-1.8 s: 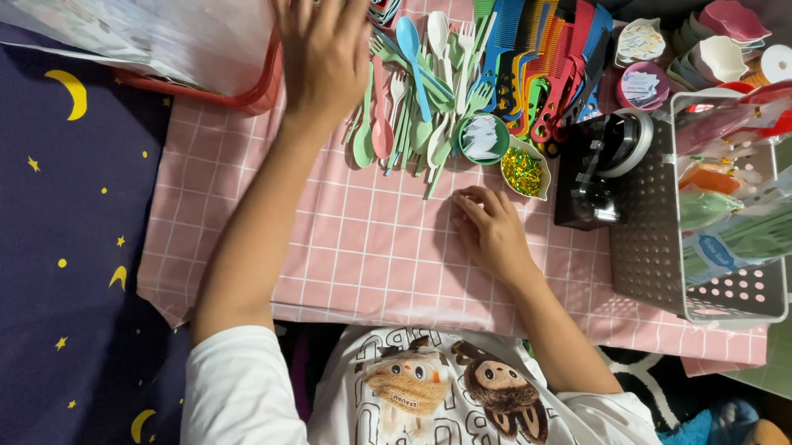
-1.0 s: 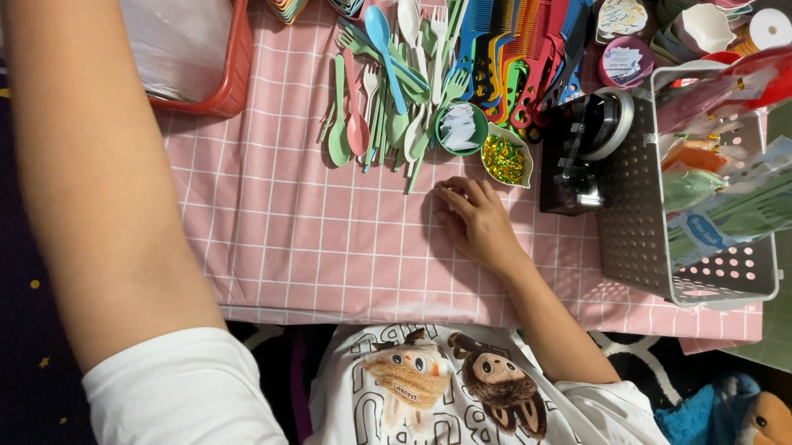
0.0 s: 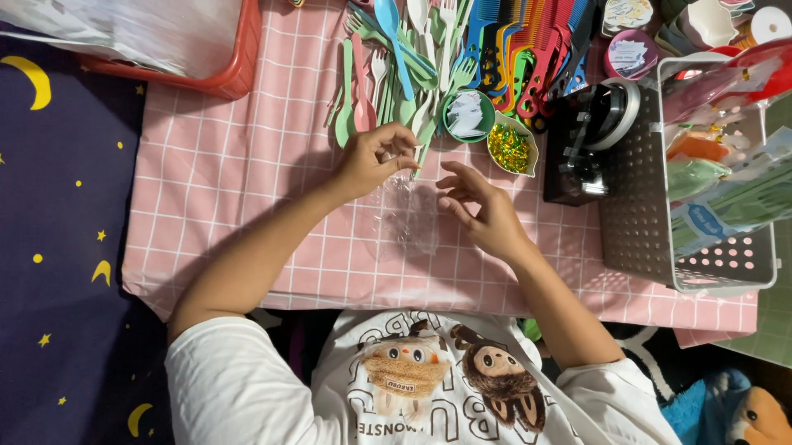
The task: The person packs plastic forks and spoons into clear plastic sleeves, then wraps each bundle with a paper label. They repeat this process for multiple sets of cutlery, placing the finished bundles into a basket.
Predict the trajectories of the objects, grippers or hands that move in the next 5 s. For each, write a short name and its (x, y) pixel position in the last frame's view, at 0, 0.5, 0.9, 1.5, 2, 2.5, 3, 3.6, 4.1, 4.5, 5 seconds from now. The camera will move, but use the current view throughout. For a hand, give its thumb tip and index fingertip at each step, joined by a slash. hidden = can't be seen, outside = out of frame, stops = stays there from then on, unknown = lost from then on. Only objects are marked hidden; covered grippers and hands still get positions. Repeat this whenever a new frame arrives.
small clear plastic sleeve: (408, 216) (415, 210) (395, 204) (424, 155) (415, 152) (375, 124) (193, 31) hidden hidden hidden hidden
left hand: (419, 162)/(417, 144) (418, 173)/(415, 146) (392, 154)/(393, 127) (399, 165)/(412, 142) (396, 172)/(409, 130) (345, 115)/(357, 108) (176, 26)/outside (210, 26)/outside (79, 23)/outside (142, 31)/(142, 20) (323, 102)/(324, 104)
right hand: (442, 201)/(442, 165) (429, 171)/(434, 128) (428, 170)/(437, 141) (456, 148)/(477, 111) (425, 175)/(436, 134) (416, 180)/(420, 144) (410, 181)/(407, 159) (406, 183)/(401, 167) (408, 182)/(400, 174) stops

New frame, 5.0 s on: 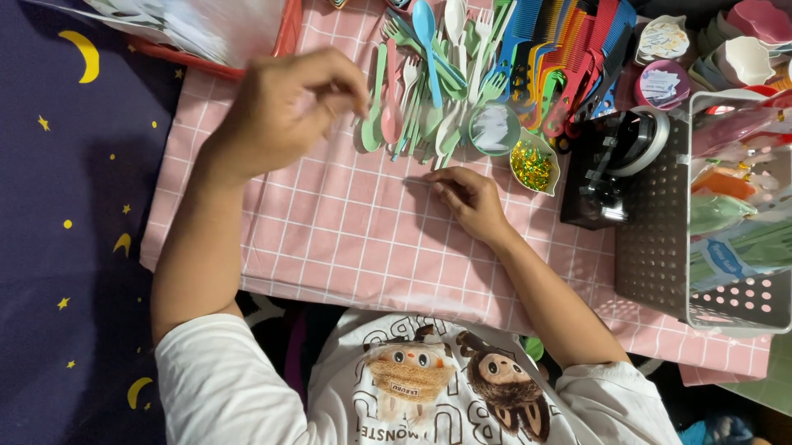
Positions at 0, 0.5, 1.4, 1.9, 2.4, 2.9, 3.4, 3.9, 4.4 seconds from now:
long clear plastic sleeve: (433, 126) (415, 215) (433, 203) (436, 233) (436, 246) (435, 249) (435, 256) (433, 260) (438, 233)
floral paper label card: hidden hidden hidden hidden hidden (70, 10) (394, 169) (453, 190) (484, 164)
left hand: (370, 99)/(371, 101) (410, 197)/(415, 195) (419, 158)/(421, 102) (440, 171)/(445, 153) (150, 53)/(158, 3) outside/(3, 22) (380, 105)/(383, 40) (397, 106)/(431, 91) (442, 147)/(441, 139)
right hand: (433, 183)/(426, 178) (432, 213)/(435, 209) (482, 178)/(450, 173) (450, 176)/(446, 173) (450, 178)/(451, 182) (446, 180)/(446, 185) (456, 189)/(442, 179) (452, 187)/(456, 206) (488, 168)/(476, 182)

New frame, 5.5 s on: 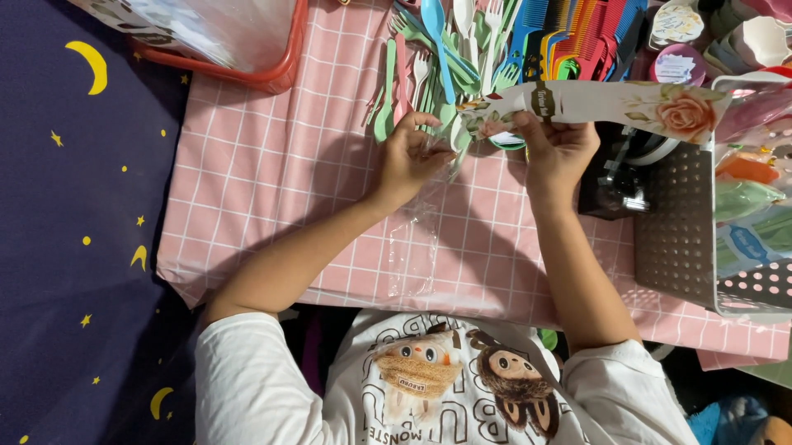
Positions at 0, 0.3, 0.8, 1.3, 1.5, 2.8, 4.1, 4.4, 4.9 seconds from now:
long clear plastic sleeve: (415, 229) (412, 230) (410, 228) (409, 224) (410, 224) (408, 224) (412, 214) (415, 213) (402, 220)
floral paper label card: (588, 109) (555, 122) (557, 118) (554, 114) (553, 113) (531, 120) (474, 132) (460, 145) (437, 173)
left hand: (454, 160)/(440, 131) (450, 159)/(441, 129) (450, 162)/(442, 128) (450, 162)/(441, 128) (452, 162)/(440, 129) (442, 148)/(445, 139) (441, 155)/(441, 132) (438, 155)/(439, 128) (435, 151)/(436, 124)
right hand: (522, 113)/(549, 103) (501, 119)/(526, 109) (500, 119)/(524, 109) (493, 123)/(513, 116) (492, 124)/(511, 117) (480, 143)/(493, 128) (498, 130)/(496, 136) (476, 142)/(479, 147) (465, 151)/(471, 148)

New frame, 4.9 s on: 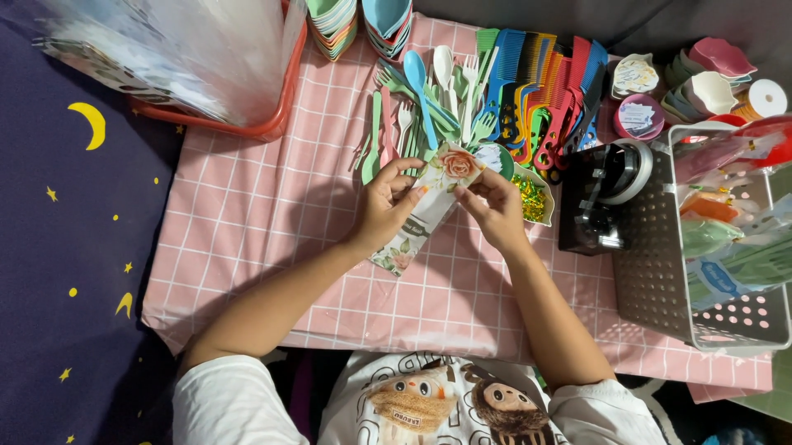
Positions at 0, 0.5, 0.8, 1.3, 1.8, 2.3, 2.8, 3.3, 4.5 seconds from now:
long clear plastic sleeve: (394, 253) (372, 202) (378, 198) (375, 202) (375, 212) (376, 220) (391, 198) (387, 191) (360, 167)
floral paper label card: (426, 208) (371, 145) (376, 140) (377, 148) (384, 159) (389, 168) (395, 143) (397, 131) (348, 104)
blue plastic spoon: (422, 98) (422, 98) (422, 98) (436, 72) (461, 59) (431, 79) (422, 86) (420, 87) (352, 93)
left hand: (423, 188)/(423, 164) (356, 131)/(359, 121) (380, 144)/(365, 110) (381, 155)/(367, 116) (395, 166)/(380, 122) (398, 178)/(388, 130) (397, 182)/(362, 108) (396, 176)/(389, 131) (355, 140)/(345, 110)
right hand: (451, 188)/(457, 185) (481, 162)/(482, 160) (443, 110)/(440, 101) (440, 90)/(455, 50) (440, 59)/(531, 9) (413, 89)/(474, 17) (407, 101)/(459, 24) (407, 99)/(446, 30) (426, 113)/(429, 103)

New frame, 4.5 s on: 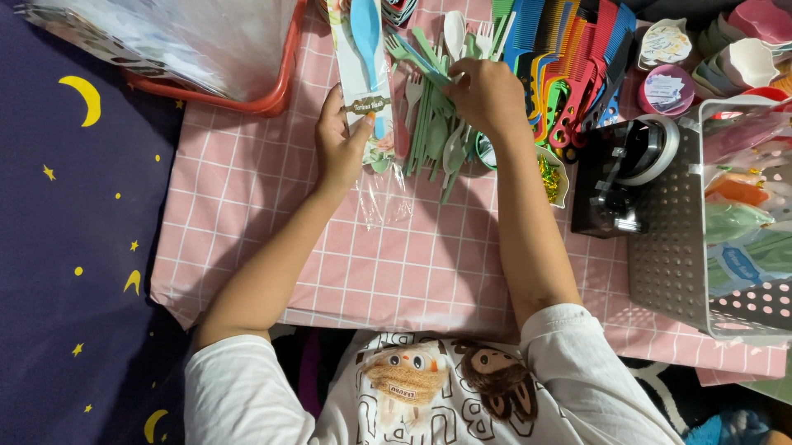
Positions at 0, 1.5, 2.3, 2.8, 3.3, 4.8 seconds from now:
long clear plastic sleeve: (376, 146) (383, 154) (404, 167) (419, 169) stops
floral paper label card: (364, 77) (382, 85) (421, 103) (443, 115) (437, 113) (428, 111)
blue plastic spoon: (370, 64) (390, 72) (429, 99) (445, 115) (440, 115) (434, 111)
blue plastic fork: (424, 66) (478, 104) (548, 29) (493, 57) (468, 74) (436, 101)
left hand: (372, 116)/(361, 83) (384, 124)/(375, 89) (410, 149)/(399, 109) (423, 164)/(422, 121) (423, 159)/(418, 115) (428, 164)/(412, 107)
right hand: (448, 86)/(451, 75) (484, 79)/(489, 64) outside (552, 1)/outside (515, 14)/(515, 23) (473, 44)/(457, 41)

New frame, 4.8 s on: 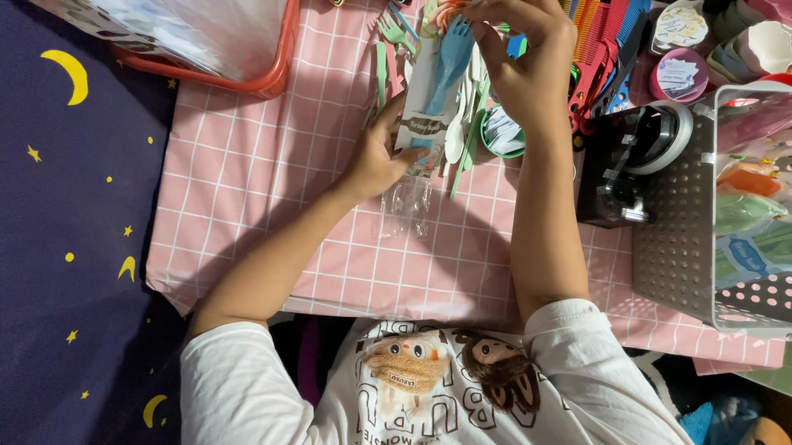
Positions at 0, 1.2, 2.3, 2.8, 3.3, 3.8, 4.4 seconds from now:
long clear plastic sleeve: (418, 155) (381, 126) (417, 152) (426, 158) stops
floral paper label card: (433, 95) (370, 64) (427, 91) (446, 103) stops
blue plastic spoon: (439, 95) (375, 71) (426, 103) (446, 118) stops
blue plastic fork: (443, 84) (373, 62) (427, 98) (446, 119) stops
blue plastic chopsticks: (407, 27) (407, 27) (523, 16) (488, 25) (481, 32) (486, 35) (475, 49)
left hand: (432, 151)/(416, 91) (385, 110)/(361, 66) (429, 150)/(403, 90) (436, 166)/(422, 104) (437, 163)/(432, 110) stops
right hand: (484, 23)/(467, 19) (476, 36)/(462, 28) outside/(561, 2) (480, 15)/(496, 12) (485, 14)/(500, 9) (495, 6)/(502, 5) (501, 4)/(470, 30)

